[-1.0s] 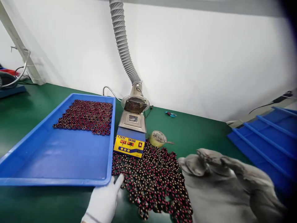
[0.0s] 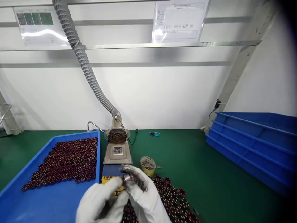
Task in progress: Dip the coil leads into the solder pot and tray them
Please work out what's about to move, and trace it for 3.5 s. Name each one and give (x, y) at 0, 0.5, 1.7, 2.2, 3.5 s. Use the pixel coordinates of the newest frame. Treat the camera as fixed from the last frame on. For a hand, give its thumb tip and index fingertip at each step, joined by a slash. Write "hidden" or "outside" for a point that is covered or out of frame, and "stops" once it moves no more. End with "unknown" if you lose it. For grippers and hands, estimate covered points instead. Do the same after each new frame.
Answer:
wire-wound ring coil: (127, 180) (125, 182) hidden hidden (107, 193)
left hand: (120, 196)/(117, 179) (108, 198)/(121, 182) (112, 193)/(116, 181) (109, 189)/(112, 183) (99, 182)/(102, 184)
right hand: (126, 181)/(125, 170) (111, 191)/(120, 182) (116, 186)/(116, 177) (114, 187)/(111, 179) (113, 187)/(109, 181)

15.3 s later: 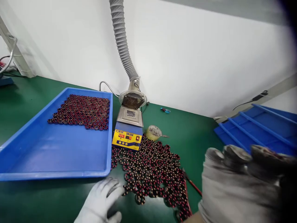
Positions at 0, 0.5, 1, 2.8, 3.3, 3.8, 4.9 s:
wire-wound ring coil: hidden (146, 151) (151, 136) hidden hidden (131, 137) (137, 142)
left hand: (116, 203)/(121, 187) (143, 157)/(146, 156) (143, 143)/(145, 135) unknown

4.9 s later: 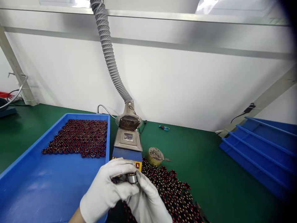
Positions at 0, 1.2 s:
left hand: (133, 188)/(137, 171) (122, 180)/(126, 168)

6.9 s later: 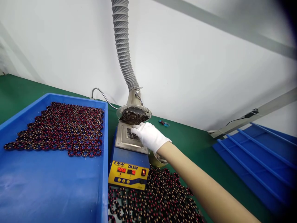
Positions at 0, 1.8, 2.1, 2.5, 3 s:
wire-wound ring coil: (133, 133) (70, 171) hidden hidden hidden
right hand: (141, 133)/(133, 133) (71, 173)/(66, 166) unknown

